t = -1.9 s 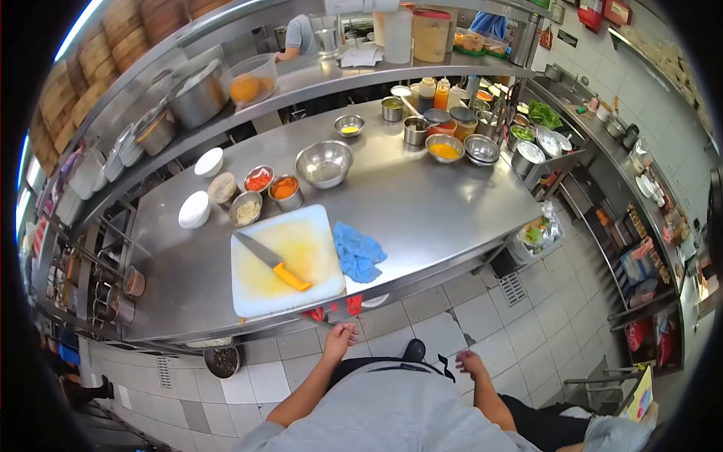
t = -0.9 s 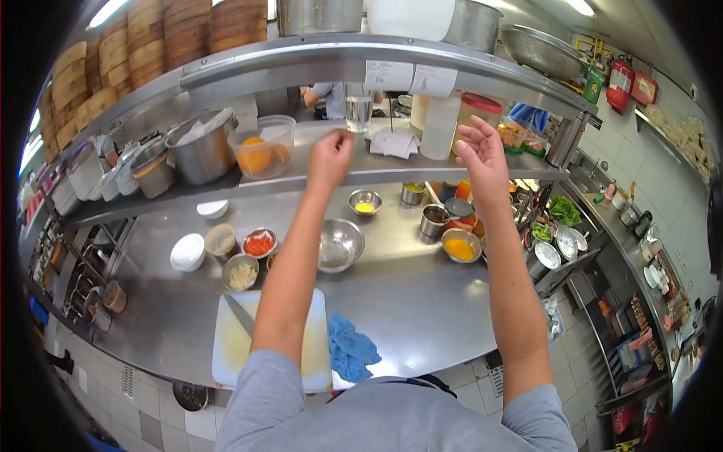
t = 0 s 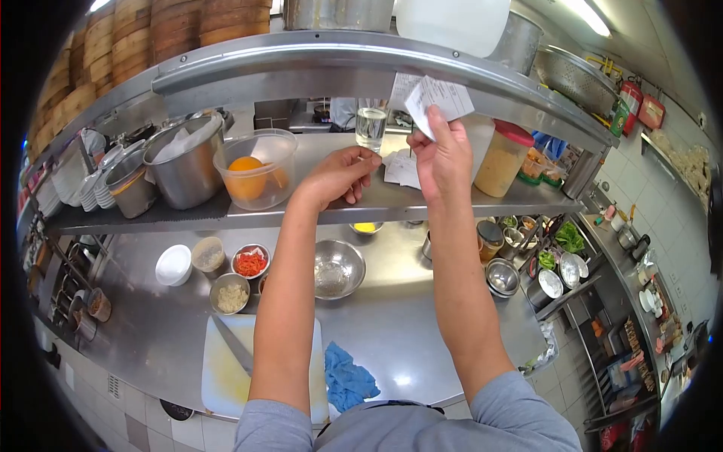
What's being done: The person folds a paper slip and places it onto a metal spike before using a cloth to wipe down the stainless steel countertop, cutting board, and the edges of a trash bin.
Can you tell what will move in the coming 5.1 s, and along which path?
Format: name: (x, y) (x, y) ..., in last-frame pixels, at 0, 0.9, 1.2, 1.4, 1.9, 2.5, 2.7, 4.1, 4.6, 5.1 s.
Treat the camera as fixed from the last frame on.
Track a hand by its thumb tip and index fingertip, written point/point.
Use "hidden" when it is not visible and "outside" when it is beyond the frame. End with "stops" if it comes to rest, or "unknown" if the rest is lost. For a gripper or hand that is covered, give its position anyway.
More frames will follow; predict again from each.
white paper order slip: (441, 102) (397, 156) (416, 118) (416, 120) (405, 121) (406, 125) (413, 128) (391, 180) (398, 179) (390, 186)
left hand: (378, 161)/(377, 167) (374, 177)/(367, 135) (373, 175)/(365, 145) (376, 176)/(373, 156) (375, 175)/(373, 156) (376, 173)/(375, 156) (376, 173)/(375, 156) (371, 171)/(368, 155) (382, 174)/(382, 164) (380, 180)/(378, 163)
right hand: (437, 111)/(436, 106) (401, 157)/(407, 153) (411, 119)/(425, 106) (416, 114)/(430, 101) (414, 112)/(421, 107) (418, 111)/(423, 108) (425, 112)/(428, 107) (395, 165)/(400, 163) (403, 163)/(409, 164) (397, 172)/(399, 171)

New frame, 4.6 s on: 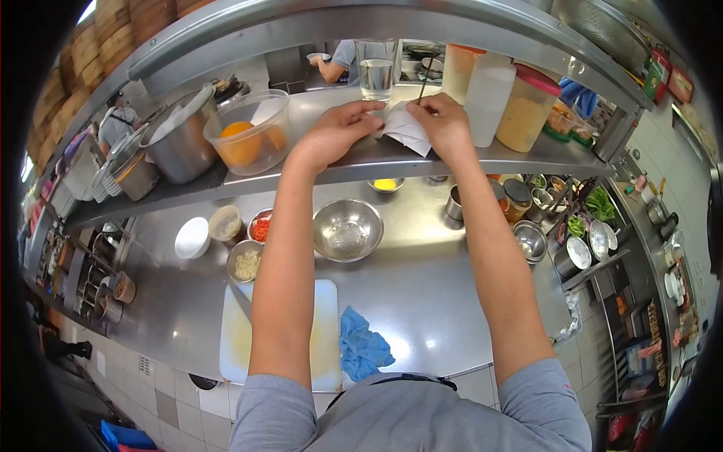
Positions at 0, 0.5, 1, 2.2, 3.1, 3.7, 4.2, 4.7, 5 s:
white paper order slip: (407, 127) (398, 135) (401, 136) (389, 138) (388, 129) (393, 131) (390, 120) (392, 123) (393, 132)
left hand: (382, 120)/(386, 110) (383, 127)/(382, 109) (386, 131)/(389, 126) (378, 120)/(379, 117) (392, 143)/(378, 117) (392, 159)/(378, 125) (381, 133)/(373, 115) (392, 149)/(380, 122) (386, 126)/(371, 122)
right hand: (411, 107)/(419, 109) (405, 118)/(408, 117) (410, 114)/(414, 113) (413, 136)/(398, 125) (401, 147)/(401, 122) (400, 145)/(406, 130) (407, 136)/(400, 116) (405, 122)/(400, 109) (403, 131)/(394, 114)

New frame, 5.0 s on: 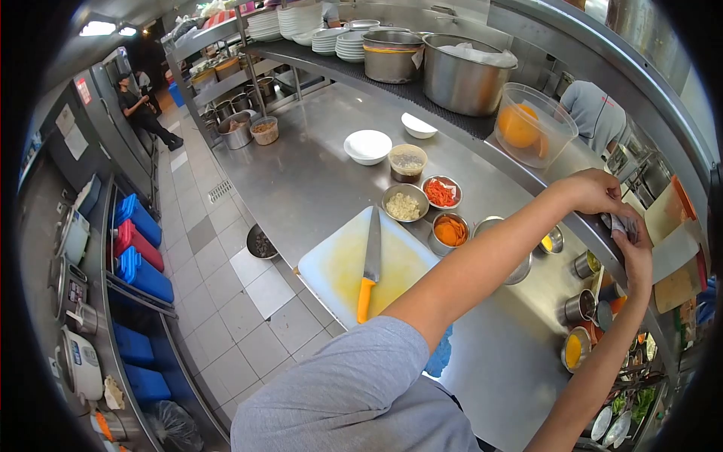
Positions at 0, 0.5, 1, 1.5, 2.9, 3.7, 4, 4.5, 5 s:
white paper order slip: (618, 223) (618, 217) (621, 216) (616, 218) (620, 220) (621, 220) (624, 208) (619, 217) (619, 220)
left hand: (624, 218)/(612, 202) (625, 211)/(612, 202) (621, 215)/(612, 197) (617, 226)/(609, 207) (616, 230)/(612, 205) (625, 213)/(612, 199) (618, 200)/(612, 187) (620, 215)/(610, 198) (613, 242)/(615, 205)
right hand: (622, 228)/(623, 209) (634, 222)/(634, 214) (641, 218)/(633, 214) (636, 218)/(628, 215) (616, 229)/(622, 217) (620, 227)/(628, 207) (626, 225)/(631, 209) (620, 230)/(629, 208) (628, 230)/(632, 213)

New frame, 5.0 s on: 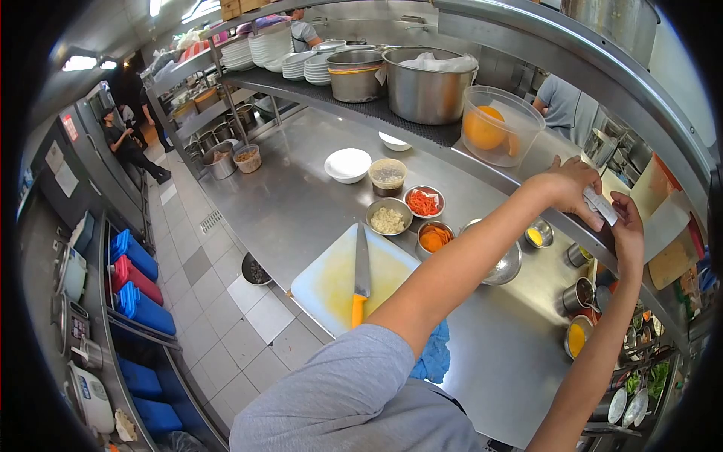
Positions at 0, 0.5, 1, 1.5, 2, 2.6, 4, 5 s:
left hand: (594, 229)/(593, 191) (594, 186)/(591, 185) (595, 211)/(592, 188) (598, 213)/(593, 190) (598, 216)/(598, 194) (591, 184)/(592, 172) (590, 191)/(588, 183) (600, 213)/(593, 188)

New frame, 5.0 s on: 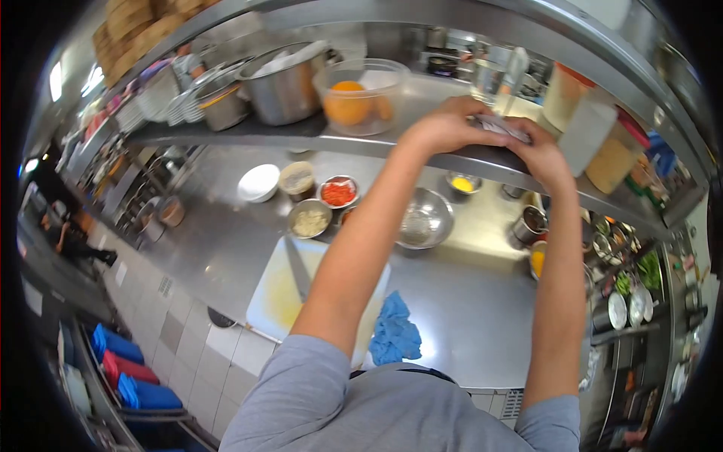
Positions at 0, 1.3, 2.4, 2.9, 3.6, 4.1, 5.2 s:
left hand: (499, 139)/(486, 117) (496, 134)/(480, 119) (484, 116)/(478, 106) (473, 124)/(472, 108) (472, 121)/(474, 106) (489, 122)/(479, 120) (503, 135)/(488, 123)
right hand: (502, 138)/(511, 128) (512, 131)/(513, 126) (512, 131)/(516, 130) (515, 127)/(520, 119) (514, 128)/(526, 124) (510, 129)/(517, 124) (501, 156)/(511, 122)

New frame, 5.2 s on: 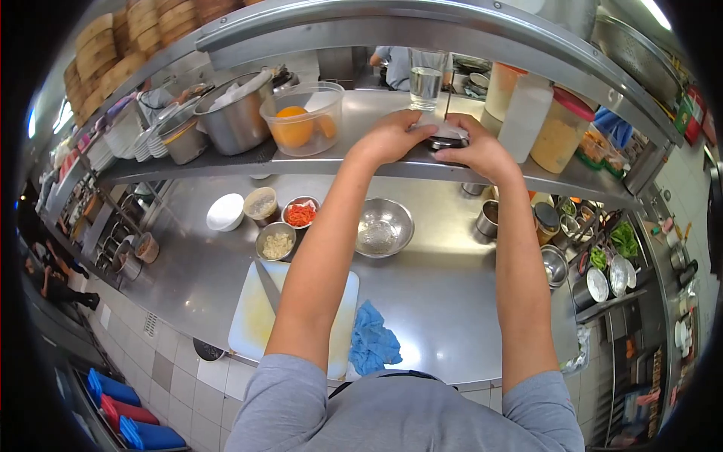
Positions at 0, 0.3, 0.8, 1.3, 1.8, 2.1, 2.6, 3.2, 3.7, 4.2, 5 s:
left hand: (437, 136)/(425, 127) (431, 119)/(420, 119) (429, 118)/(420, 112) (431, 136)/(415, 108) (413, 128)/(417, 111) (411, 130)/(413, 118) (410, 130)/(411, 121) (402, 121)/(400, 103) (421, 130)/(417, 115) (420, 133)/(417, 117) (427, 131)/(427, 110)
right hand: (437, 156)/(446, 123) (455, 124)/(453, 122) (437, 151)/(453, 118) (458, 144)/(455, 118) (455, 144)/(447, 127) (456, 137)/(455, 128) (460, 140)/(456, 128) (463, 138)/(457, 129) (464, 140)/(456, 126) (452, 128)/(455, 126) (452, 126)/(457, 130)

